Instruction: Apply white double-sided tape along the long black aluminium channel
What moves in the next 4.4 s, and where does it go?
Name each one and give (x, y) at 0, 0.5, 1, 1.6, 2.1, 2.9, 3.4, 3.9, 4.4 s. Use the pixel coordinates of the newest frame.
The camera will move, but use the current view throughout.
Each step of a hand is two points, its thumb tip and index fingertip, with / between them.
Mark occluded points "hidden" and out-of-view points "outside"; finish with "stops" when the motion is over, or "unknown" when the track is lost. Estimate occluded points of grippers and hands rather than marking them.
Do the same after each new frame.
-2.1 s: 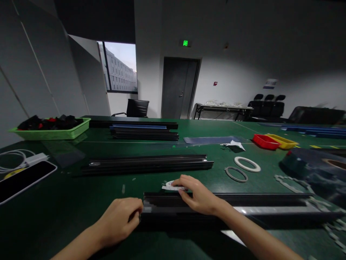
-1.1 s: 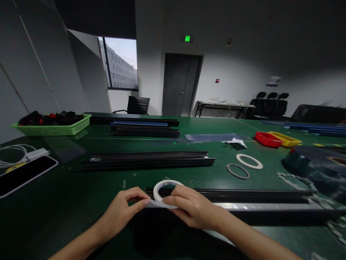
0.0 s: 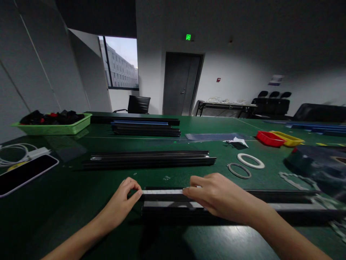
left hand: (142, 189)/(141, 194) (145, 194)/(143, 198) (142, 193)/(141, 197) (143, 194)/(142, 198) (142, 194)/(141, 198) (139, 196)/(143, 194) (154, 204)/(149, 206) (164, 217)/(158, 208) (162, 218)/(158, 213)
right hand: (198, 194)/(191, 195) (195, 193)/(197, 197) (196, 196)/(197, 202) (195, 196)/(195, 202) (195, 196)/(194, 202) (194, 197)/(195, 203) (196, 198)/(197, 203) stops

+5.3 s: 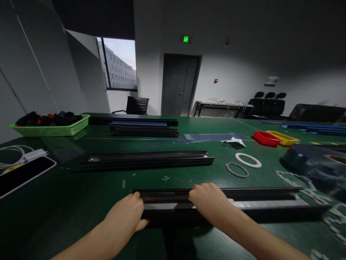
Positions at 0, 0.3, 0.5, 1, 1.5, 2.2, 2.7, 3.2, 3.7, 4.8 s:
long black aluminium channel: (230, 205) (230, 205) (230, 205) (229, 205) (228, 205) (223, 205) (219, 205) stops
left hand: (147, 216)/(146, 207) (146, 217)/(144, 208) (146, 216)/(144, 209) (145, 219)/(145, 207) (146, 219)/(146, 208) (145, 217)/(143, 213) (140, 215)/(138, 209) (141, 218)/(144, 204) (142, 218)/(139, 210) (147, 217)/(149, 209)

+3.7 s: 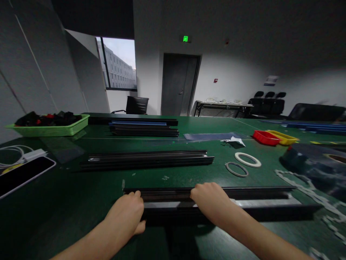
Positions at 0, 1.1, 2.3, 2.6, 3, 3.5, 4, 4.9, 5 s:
long black aluminium channel: (219, 204) (217, 205) (208, 205) (207, 205) (207, 205) (207, 205) (204, 205) (196, 205) (196, 205)
left hand: (142, 217)/(139, 209) (147, 216)/(149, 209) (136, 217)/(139, 206) (136, 218)/(138, 207) (137, 218)/(141, 205) (145, 218)/(145, 206) (146, 215)/(143, 209) (134, 217)/(134, 207) (133, 218)/(136, 207)

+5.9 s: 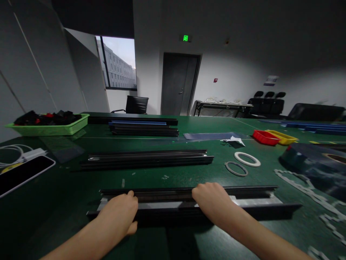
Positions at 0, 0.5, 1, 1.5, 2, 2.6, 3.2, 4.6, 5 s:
long black aluminium channel: (196, 204) (196, 204) (196, 205) (185, 206) (184, 205) (184, 205) (184, 205) (174, 206) (171, 206)
left hand: (134, 219)/(134, 207) (140, 221)/(141, 208) (146, 216)/(145, 210) (128, 217)/(131, 216) (130, 220)/(132, 208) (131, 223)/(135, 206) (136, 221)/(137, 208) (138, 215)/(135, 216) (136, 216)/(134, 214)

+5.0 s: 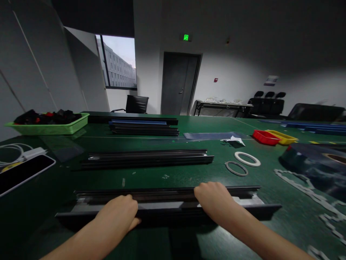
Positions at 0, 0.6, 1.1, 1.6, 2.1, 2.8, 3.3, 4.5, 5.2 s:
long black aluminium channel: (171, 206) (171, 206) (171, 206) (170, 206) (170, 206) (159, 207) stops
left hand: (136, 216)/(134, 214) (136, 216)/(134, 209) (136, 220)/(143, 203) (139, 218)/(140, 206) (148, 217)/(149, 208) (134, 217)/(133, 216) (135, 217)/(129, 215) (139, 217)/(148, 213) (148, 218)/(147, 212)

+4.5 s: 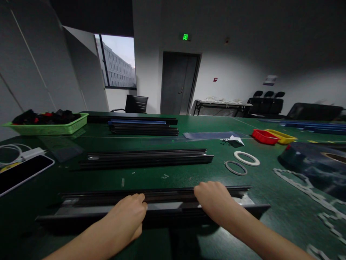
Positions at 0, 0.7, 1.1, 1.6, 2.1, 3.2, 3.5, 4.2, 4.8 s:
long black aluminium channel: (158, 207) (158, 207) (145, 208) (144, 208) (143, 208) (138, 209) (131, 209) stops
left hand: (139, 217)/(148, 213) (148, 218)/(147, 211) (134, 217)/(133, 216) (133, 220)/(134, 209) (135, 220)/(144, 203) (143, 222)/(142, 217) (130, 217)/(129, 224) (131, 220)/(129, 214) (144, 220)/(149, 213)

